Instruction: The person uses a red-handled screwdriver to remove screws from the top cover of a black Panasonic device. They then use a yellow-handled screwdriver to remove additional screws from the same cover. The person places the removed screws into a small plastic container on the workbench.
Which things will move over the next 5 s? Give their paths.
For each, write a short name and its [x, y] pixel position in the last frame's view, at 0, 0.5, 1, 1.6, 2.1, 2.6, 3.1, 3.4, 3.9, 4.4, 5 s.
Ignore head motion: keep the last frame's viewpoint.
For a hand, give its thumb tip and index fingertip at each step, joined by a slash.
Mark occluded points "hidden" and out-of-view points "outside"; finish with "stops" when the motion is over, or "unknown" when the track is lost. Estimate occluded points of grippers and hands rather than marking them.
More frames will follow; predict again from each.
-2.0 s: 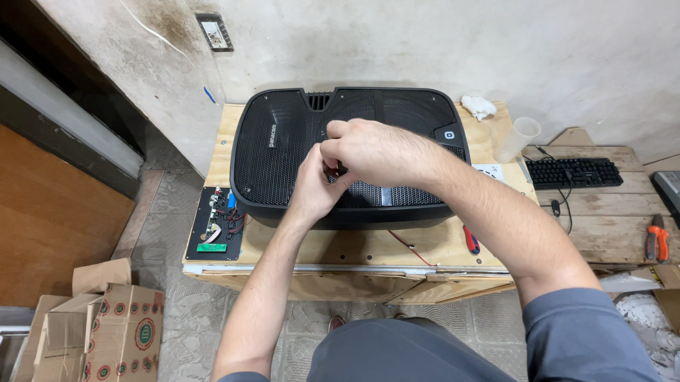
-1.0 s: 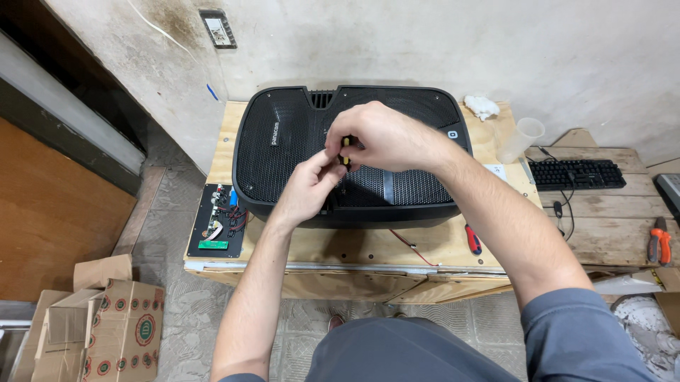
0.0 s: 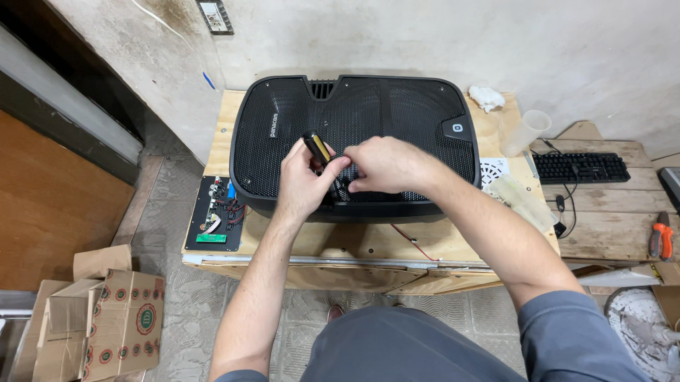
black and yellow screwdriver: [320, 154] [327, 165] [415, 164] [407, 166] [407, 164] [354, 173] [256, 143] [247, 136] [246, 134] stops
small metal screw: hidden [363, 158] [486, 174] hidden hidden hidden hidden hidden hidden hidden hidden
left hand: [348, 160]/[332, 153] [353, 162]/[342, 143] [432, 178]/[431, 157] [420, 178]/[420, 163] [422, 177]/[421, 155] [354, 172]/[361, 158] [273, 163]/[262, 154] [265, 155]/[259, 146] [263, 153]/[256, 143] [264, 154]/[257, 148] [259, 153]/[252, 147]
right hand: [348, 186]/[349, 162] [365, 170]/[363, 164] [489, 177]/[487, 172] [494, 214]/[496, 201] [496, 205]/[495, 200] [367, 189]/[361, 165] [236, 151]/[227, 130] [226, 142]/[220, 119] [222, 138]/[216, 116] [225, 136]/[217, 115] [222, 131]/[218, 112]

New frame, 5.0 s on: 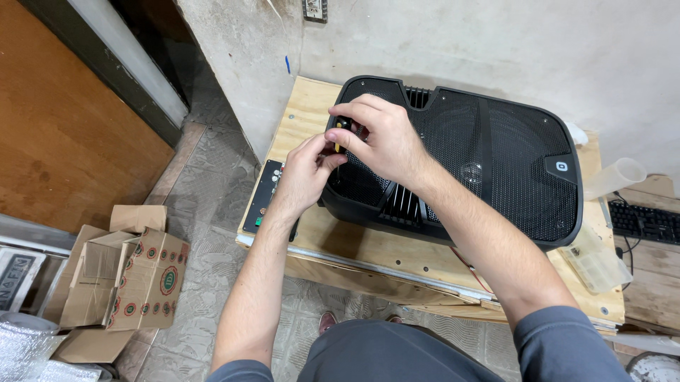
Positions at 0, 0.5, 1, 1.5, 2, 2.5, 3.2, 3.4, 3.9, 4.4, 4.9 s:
black and yellow screwdriver: [340, 136] [343, 138] [337, 139] [335, 141] [341, 136] [341, 142] [338, 132] [335, 137] [342, 137] [339, 145] [345, 156]
left hand: [348, 156]/[341, 148] [346, 159]/[336, 151] [348, 156]/[345, 143] [352, 153]/[345, 135] [352, 156]/[341, 142] [335, 153]/[345, 130] [358, 153]/[332, 147] [345, 149]/[349, 136] [349, 155]/[337, 149] [348, 159]/[350, 154] [348, 159]/[350, 146]
right hand: [330, 130]/[330, 111] [334, 130]/[331, 109] [328, 129]/[328, 114] [333, 126]/[324, 116] [342, 126]/[330, 105] [335, 130]/[329, 103] [328, 126]/[333, 103] [333, 128]/[324, 103] [325, 120]/[319, 109] [324, 116]/[311, 112] [338, 143]/[346, 135]

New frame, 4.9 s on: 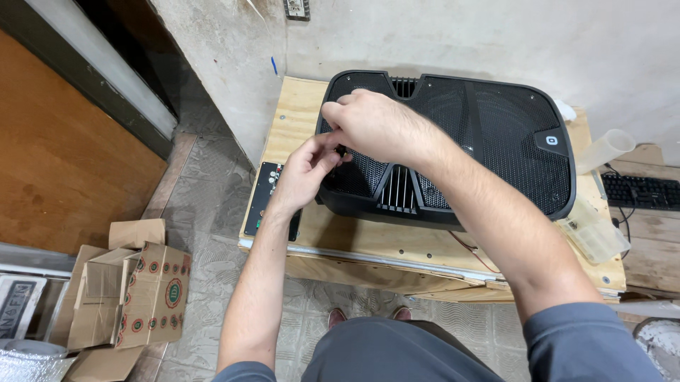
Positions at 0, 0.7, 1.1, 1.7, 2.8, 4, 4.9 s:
black and yellow screwdriver: [341, 150] [339, 150] [339, 129] [325, 136] [322, 134] [325, 135] [324, 142]
left hand: [344, 153]/[345, 139] [338, 160]/[341, 160] [338, 164]/[337, 160] [334, 166]/[329, 163] [337, 168]/[325, 165] [333, 151]/[342, 134] [334, 152]/[344, 154]
right hand: [334, 137]/[341, 129] [308, 107]/[303, 128] [309, 122]/[320, 102] [320, 113]/[305, 105] [305, 124]/[307, 108] [319, 123]/[308, 108] [318, 131]/[302, 128]

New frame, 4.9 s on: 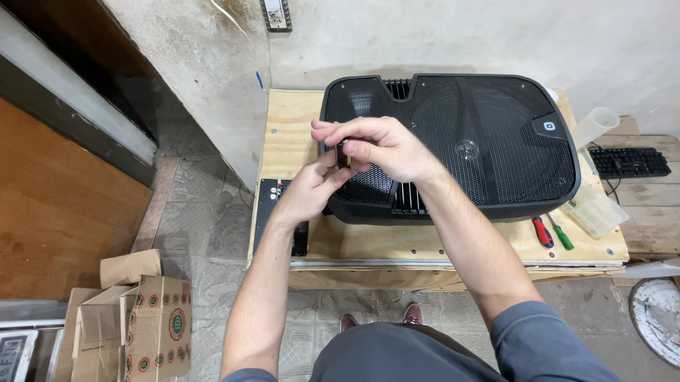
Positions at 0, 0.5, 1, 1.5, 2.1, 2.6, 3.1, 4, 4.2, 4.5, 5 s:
black and yellow screwdriver: [344, 156] [346, 144] [344, 148] [339, 145] [342, 150] [337, 145] [326, 155] [389, 170] [440, 177] [486, 182] [496, 181]
small metal screw: hidden hidden [343, 191] hidden hidden hidden [342, 190] [410, 163] [471, 172] [569, 195] hidden
left hand: [353, 164]/[361, 165] [354, 163]/[338, 159] [360, 163]/[349, 167] [350, 160]/[346, 153] [361, 165]/[347, 151] [360, 164]/[335, 158] [352, 163]/[342, 138] [409, 163]/[410, 157] [457, 173]/[459, 166] [499, 179]/[500, 169] [508, 181]/[507, 171]
right hand: [341, 146]/[324, 145] [328, 133]/[330, 107] [341, 136]/[318, 126] [335, 135]/[326, 120] [333, 137]/[328, 123] [333, 139]/[328, 119] [353, 187]/[351, 177] [412, 169]/[411, 162] [467, 177]/[470, 170] [564, 200]/[569, 194] [563, 215]/[563, 213]

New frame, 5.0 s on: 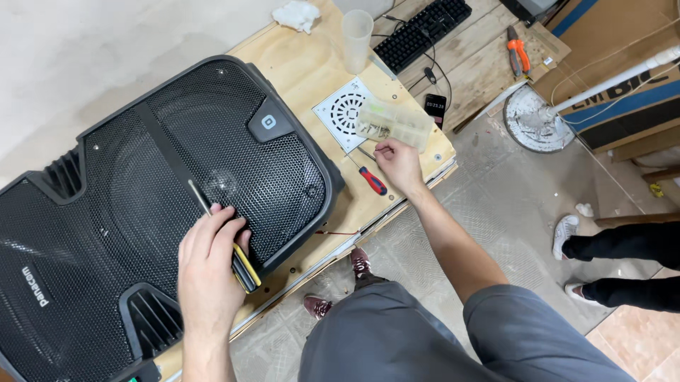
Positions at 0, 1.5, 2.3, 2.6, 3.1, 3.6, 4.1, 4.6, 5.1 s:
black and yellow screwdriver: [231, 246] [146, 113] [184, 13] [189, 24] stops
left hand: [246, 234]/[241, 219] [183, 115]/[152, 92] [189, 19]/[186, 10] [191, 25]/[179, 0] [191, 22]/outside [215, 31]/[178, 24] [200, 22]/[171, 11] [200, 24]/[170, 4] [201, 22]/outside
right hand: [376, 152]/[375, 150] [201, 92]/[182, 83] [207, 66]/[195, 58] [210, 66]/[200, 59] [211, 65]/[205, 58] [227, 66]/[220, 63] [212, 71]/[208, 64] stops

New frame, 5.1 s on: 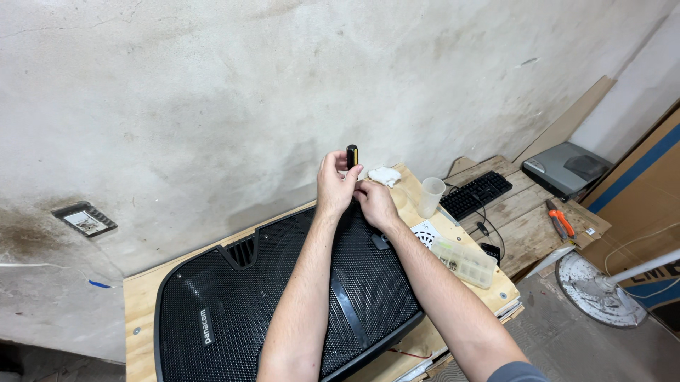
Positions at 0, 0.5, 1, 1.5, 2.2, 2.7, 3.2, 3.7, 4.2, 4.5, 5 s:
left hand: [361, 166]/[347, 154] [364, 165]/[350, 147] [368, 162]/[350, 145] [363, 162]/[354, 149] [351, 158]/[356, 150] [355, 156]/[357, 149] [356, 155]/[361, 150] [354, 153]/[354, 143] [366, 161]/[353, 149] [354, 160]/[354, 147] [365, 161]/[363, 150]

